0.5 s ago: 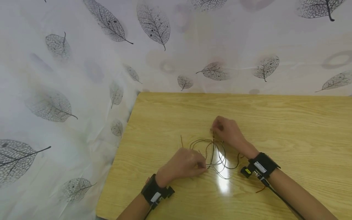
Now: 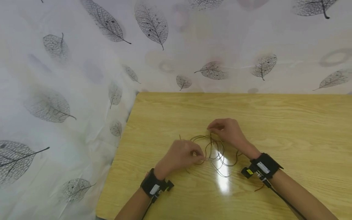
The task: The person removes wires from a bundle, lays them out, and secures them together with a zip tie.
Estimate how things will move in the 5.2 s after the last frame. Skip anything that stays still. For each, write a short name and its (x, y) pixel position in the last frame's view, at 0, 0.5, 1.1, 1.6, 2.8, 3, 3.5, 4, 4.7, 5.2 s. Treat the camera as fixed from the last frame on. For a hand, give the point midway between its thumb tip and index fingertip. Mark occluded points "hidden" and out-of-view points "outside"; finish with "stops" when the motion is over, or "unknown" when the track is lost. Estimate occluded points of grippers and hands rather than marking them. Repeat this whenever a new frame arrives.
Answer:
left hand: (204, 159) (201, 152) (198, 150) (204, 142) (203, 141) (203, 141) (204, 141) (205, 136) (200, 139) (200, 140)

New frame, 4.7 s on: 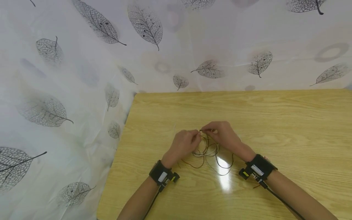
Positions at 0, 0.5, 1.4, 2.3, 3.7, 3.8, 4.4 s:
black zip tie: (203, 150) (202, 150) (202, 151) (202, 149) (202, 142) (202, 141) (201, 139)
left hand: (198, 139) (198, 140) (199, 141) (203, 130) (203, 132) (202, 132) (206, 134)
right hand: (203, 131) (201, 131) (199, 131) (200, 129) (202, 124) (202, 123) (205, 124)

